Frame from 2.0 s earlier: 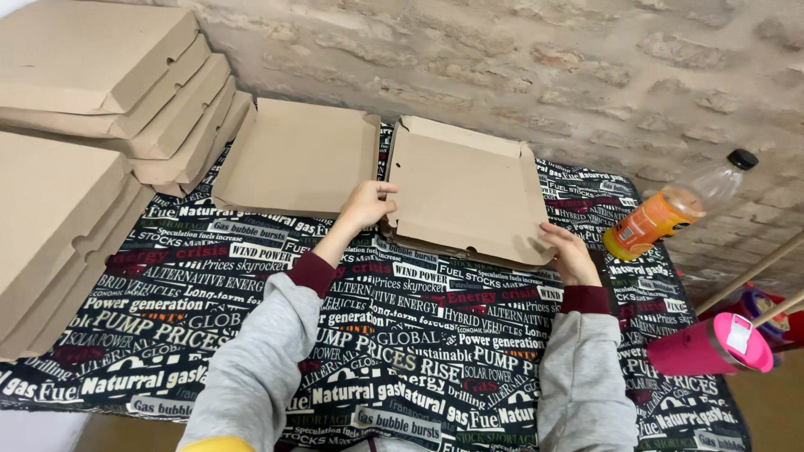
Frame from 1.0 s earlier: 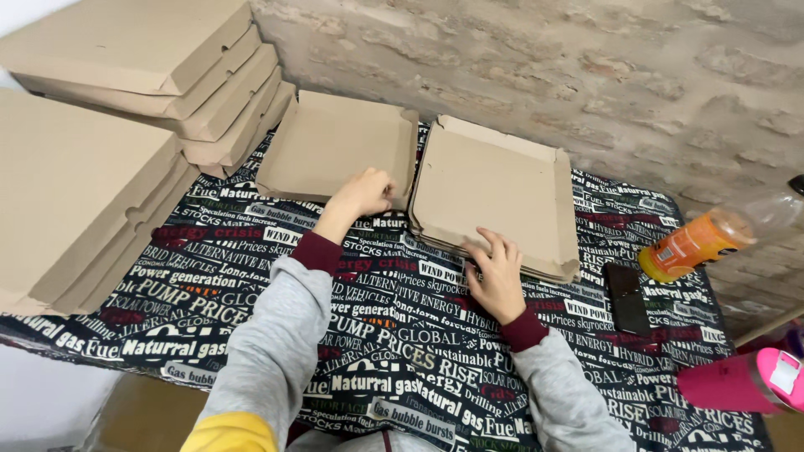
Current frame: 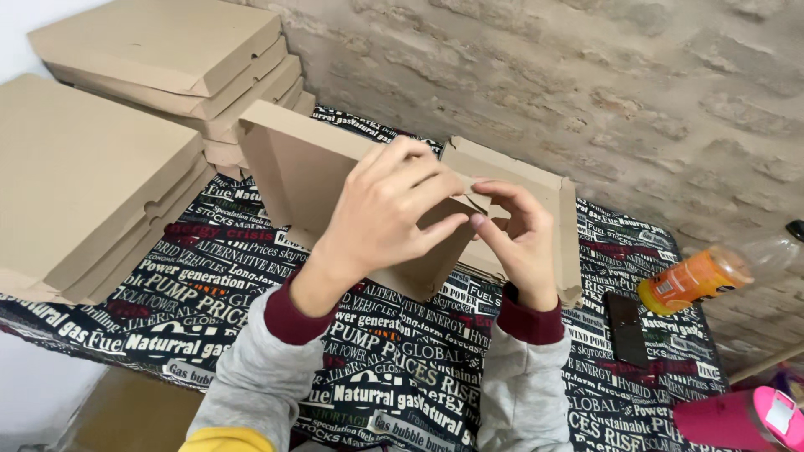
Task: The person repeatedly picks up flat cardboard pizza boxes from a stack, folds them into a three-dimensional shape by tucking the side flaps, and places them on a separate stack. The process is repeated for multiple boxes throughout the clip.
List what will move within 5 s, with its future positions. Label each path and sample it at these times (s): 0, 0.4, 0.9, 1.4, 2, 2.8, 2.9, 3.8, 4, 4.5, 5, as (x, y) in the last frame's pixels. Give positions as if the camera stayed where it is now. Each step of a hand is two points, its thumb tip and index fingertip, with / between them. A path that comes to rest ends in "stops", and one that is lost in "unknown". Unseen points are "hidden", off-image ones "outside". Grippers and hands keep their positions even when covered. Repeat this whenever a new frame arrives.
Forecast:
brown cardboard pizza box base: (339, 201) (338, 199) (347, 201) (387, 194) (365, 204) (338, 194) (338, 192) (330, 192) (334, 186) (346, 176) (487, 157)
left hand: (459, 209)/(452, 194) (447, 200)/(449, 173) (460, 199)/(460, 191) (355, 138)/(388, 123) (286, 144)/(303, 61) (454, 193)/(456, 175) (455, 191)/(455, 178) (461, 172)/(452, 166) (459, 176)/(459, 156) (433, 150)/(441, 98) (392, 160)/(386, 143)
right hand: (468, 215)/(476, 187) (474, 191)/(486, 177) (502, 200)/(472, 178) (478, 218)/(493, 167) (486, 198)/(495, 175) (485, 194)/(483, 187) (495, 195)/(483, 190) (457, 251)/(472, 190) (457, 238)/(465, 228) (428, 238)/(433, 225) (552, 209)/(555, 211)

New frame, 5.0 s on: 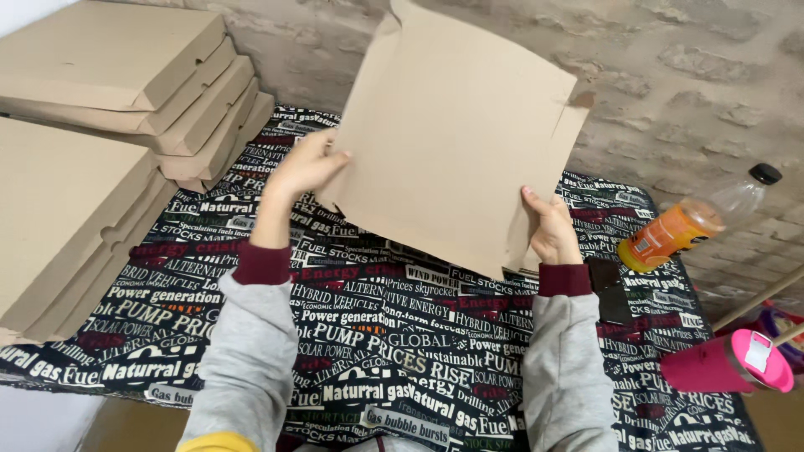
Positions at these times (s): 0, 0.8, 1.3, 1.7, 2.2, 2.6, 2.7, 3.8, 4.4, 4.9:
brown cardboard pizza box base: (452, 138) (478, 191) (490, 191) (478, 191) (473, 194) (474, 189) (473, 197) (464, 203) stops
cardboard pizza box lid with holes: (57, 213) (57, 213) (57, 213) (57, 213) (57, 213) (57, 213) (57, 213) (57, 213) (57, 213) outside
left hand: (356, 152)/(348, 135) (408, 209)/(405, 164) (411, 207)/(424, 180) (399, 215)/(410, 190) (402, 225)/(406, 198) (404, 222)/(402, 199) (404, 222)/(403, 198) (246, 212)/(237, 181) (30, 304)/outside (8, 308)/outside
right hand: (523, 183)/(527, 184) (542, 228)/(558, 205) (551, 239)/(557, 214) (543, 226)/(548, 209) (543, 230)/(541, 213) (490, 249)/(518, 211) (477, 265)/(499, 211) (458, 231)/(455, 191) (395, 275)/(382, 249) (381, 281)/(370, 263)

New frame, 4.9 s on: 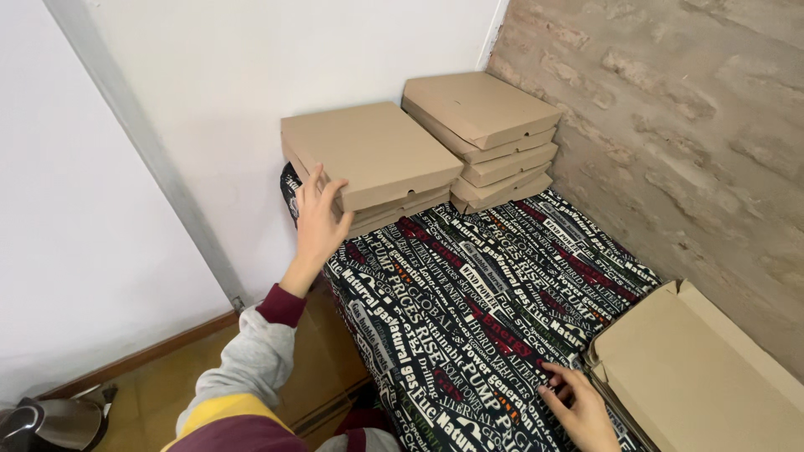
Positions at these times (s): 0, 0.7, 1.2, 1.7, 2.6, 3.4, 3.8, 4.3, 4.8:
cardboard pizza box lid with holes: (368, 151) (370, 188) (551, 229) (558, 237) (632, 142) (556, 290) (551, 282) (549, 285) (594, 279)
left hand: (347, 212)/(346, 184) (393, 238)/(394, 242) (556, 285)/(586, 284) (531, 279)/(564, 272) (636, 147)/(671, 149) (614, 275)/(666, 287) (689, 358)/(722, 357) (655, 333)/(699, 333) (580, 194)/(594, 148)
right hand: (541, 390)/(541, 366) (539, 387)/(540, 365) (535, 382)/(541, 363) (534, 376)/(542, 362) (540, 375)/(546, 361) (718, 363)/(753, 350) (728, 373)/(737, 364) (752, 387)/(755, 362) (790, 407)/outside

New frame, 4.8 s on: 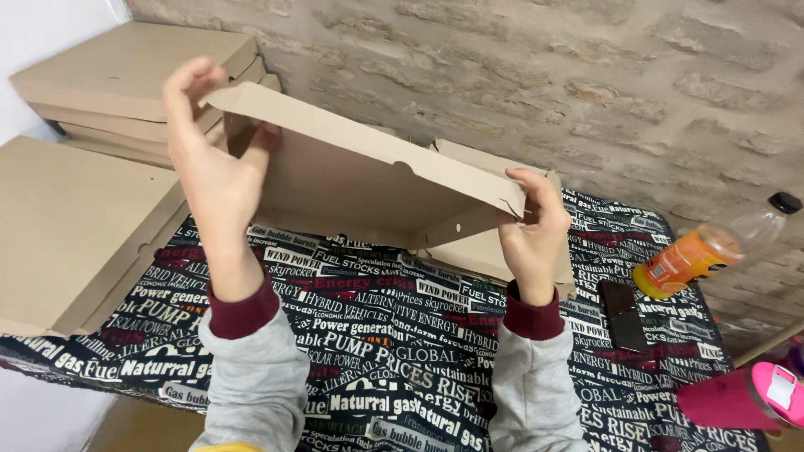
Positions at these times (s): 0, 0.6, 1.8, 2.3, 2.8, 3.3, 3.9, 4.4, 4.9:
cardboard pizza box lid with holes: (371, 182) (342, 175) (285, 207) (304, 213) (315, 219) (315, 230) (313, 225) (365, 209) (347, 215)
left hand: (270, 131)/(237, 79) (378, 165)/(410, 171) (302, 185)/(355, 154) (341, 185)/(390, 165) (396, 198)/(424, 183) (432, 221)/(432, 211) (410, 213)/(422, 194) (238, 140)/(215, 71) (394, 183)/(414, 174)
right hand: (504, 202)/(507, 175) (507, 227)/(531, 229) (442, 284)/(439, 261) (438, 256)/(441, 247) (452, 208)/(460, 190) (461, 214)/(459, 211) (430, 256)/(444, 195) (505, 213)/(495, 196) (485, 211)/(477, 195)

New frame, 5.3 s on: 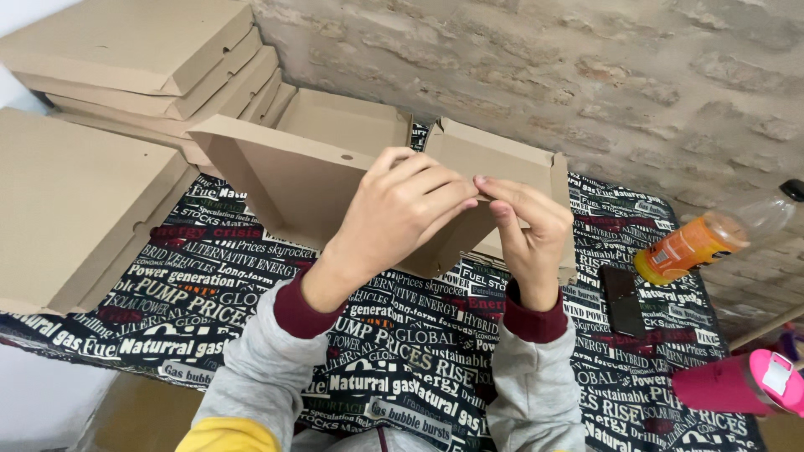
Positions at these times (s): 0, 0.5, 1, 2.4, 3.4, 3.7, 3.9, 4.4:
cardboard pizza box lid with holes: (352, 201) (330, 182) (385, 203) (334, 193) (519, 156) (523, 179) (519, 182) (510, 201)
left hand: (472, 199)/(467, 191) (376, 168)/(405, 153) (270, 125)/(222, 41) (403, 134)/(394, 88) (405, 170)/(403, 149) (423, 197)/(427, 161) (422, 200)/(430, 176) (416, 199)/(414, 175)
right hand: (490, 196)/(476, 182) (447, 232)/(462, 175) (513, 184)/(517, 169) (420, 258)/(422, 235) (556, 216)/(556, 214) (564, 234)/(564, 235) (565, 244)/(568, 243) (562, 237)/(575, 227)

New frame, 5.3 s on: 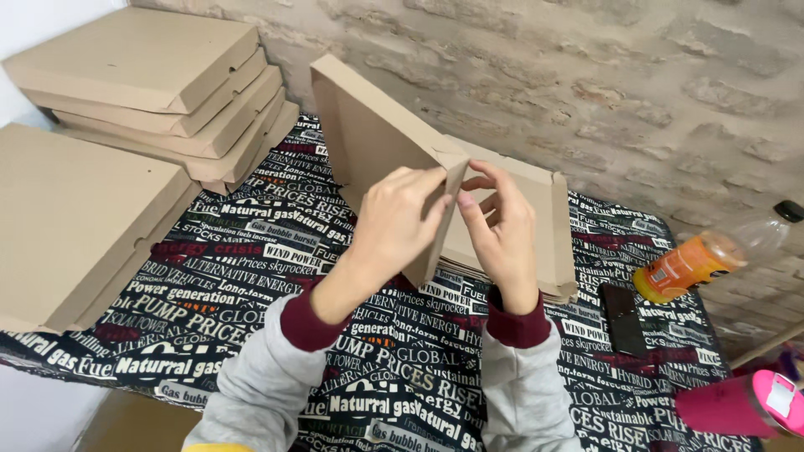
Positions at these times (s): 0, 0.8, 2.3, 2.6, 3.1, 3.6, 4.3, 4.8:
brown cardboard pizza box base: (383, 157) (338, 212) (394, 176) (372, 229) (324, 216) (318, 211) (352, 113) (380, 169)
left hand: (446, 198)/(452, 179) (412, 204)/(437, 194) (273, 114)/(281, 100) (290, 149)/(265, 71) (429, 211)/(450, 198) (426, 214)/(436, 203) (206, 83)/(197, 68) (274, 98)/(146, 38)
right hand: (461, 196)/(470, 165) (465, 223)/(473, 198) (533, 201)/(551, 174) (514, 221)/(507, 193) (448, 211)/(465, 202) (450, 220)/(459, 194) (494, 193)/(506, 177) (535, 205)/(533, 181)

